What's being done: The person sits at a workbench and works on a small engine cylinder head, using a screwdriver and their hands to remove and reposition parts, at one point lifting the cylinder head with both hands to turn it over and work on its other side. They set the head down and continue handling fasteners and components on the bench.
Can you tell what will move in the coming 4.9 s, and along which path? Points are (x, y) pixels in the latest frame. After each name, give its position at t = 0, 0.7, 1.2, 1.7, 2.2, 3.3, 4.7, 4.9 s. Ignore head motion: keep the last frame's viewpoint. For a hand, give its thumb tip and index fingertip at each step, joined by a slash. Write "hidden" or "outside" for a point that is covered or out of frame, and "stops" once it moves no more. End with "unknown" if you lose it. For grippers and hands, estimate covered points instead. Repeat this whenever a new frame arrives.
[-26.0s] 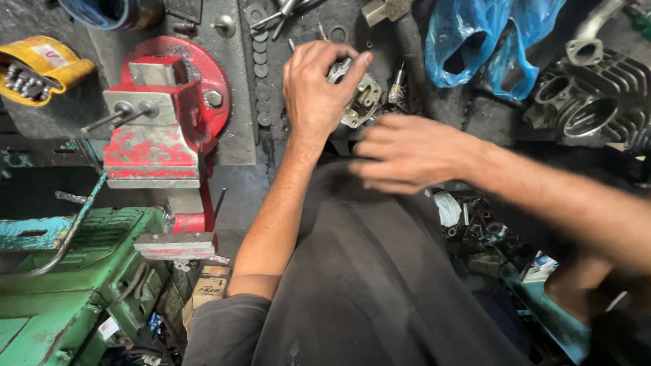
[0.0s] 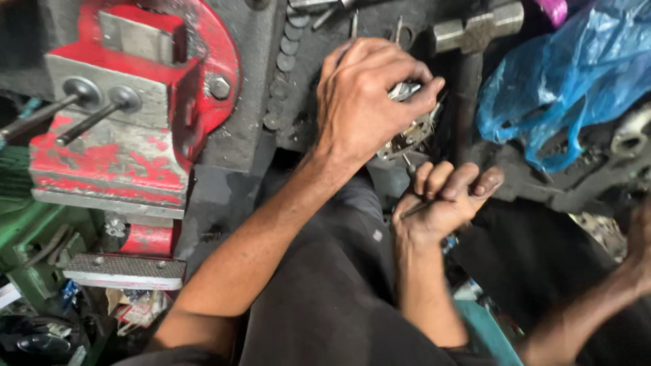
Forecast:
small engine cylinder head: (401, 117) (384, 104) (355, 70) (388, 148) (398, 223) (377, 94) (394, 103) (399, 105)
metal T-handle tool: (411, 169) (419, 185) (419, 185) hidden hidden (408, 125) hidden hidden
left hand: (438, 86)/(421, 80) (409, 131)/(426, 84) (335, 100)/(413, 77) (355, 173)/(411, 65) (351, 231)/(439, 141) (402, 61)/(389, 48) (435, 81)/(426, 69) (439, 83)/(427, 67)
right hand: (447, 166)/(465, 180) (448, 188)/(467, 181) (483, 196)/(485, 193) (477, 180)/(484, 178) (457, 179)/(459, 177) (421, 198)/(391, 175) (416, 181)/(403, 166) (412, 194)/(405, 182)

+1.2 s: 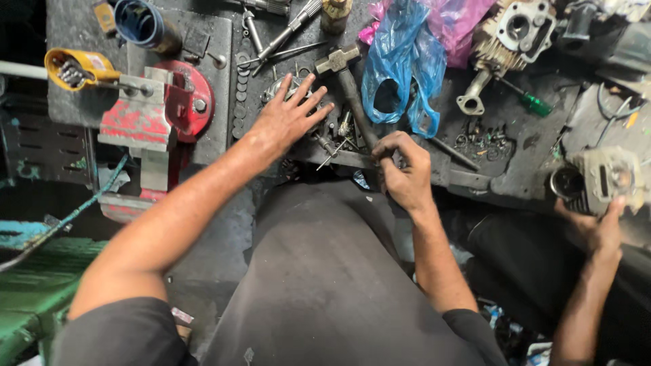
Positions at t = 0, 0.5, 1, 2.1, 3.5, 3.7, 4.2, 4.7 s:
small engine cylinder head: (293, 105) (289, 116) (300, 157) (305, 112) (318, 116) (317, 114) (316, 110) (321, 114)
metal T-handle tool: (330, 150) hidden hidden (333, 131) hidden hidden hidden hidden
left hand: (287, 128)/(331, 103) (263, 123)/(291, 72) (263, 156)/(309, 100) (311, 88)/(305, 85) (338, 97)/(330, 92) stops
right hand: (387, 160)/(381, 152) (402, 167)/(402, 161) (387, 169)/(384, 164) (359, 185)/(333, 170) (349, 170)/(333, 156) (344, 174)/(334, 164) (345, 169)/(329, 158) (353, 171)/(332, 172)

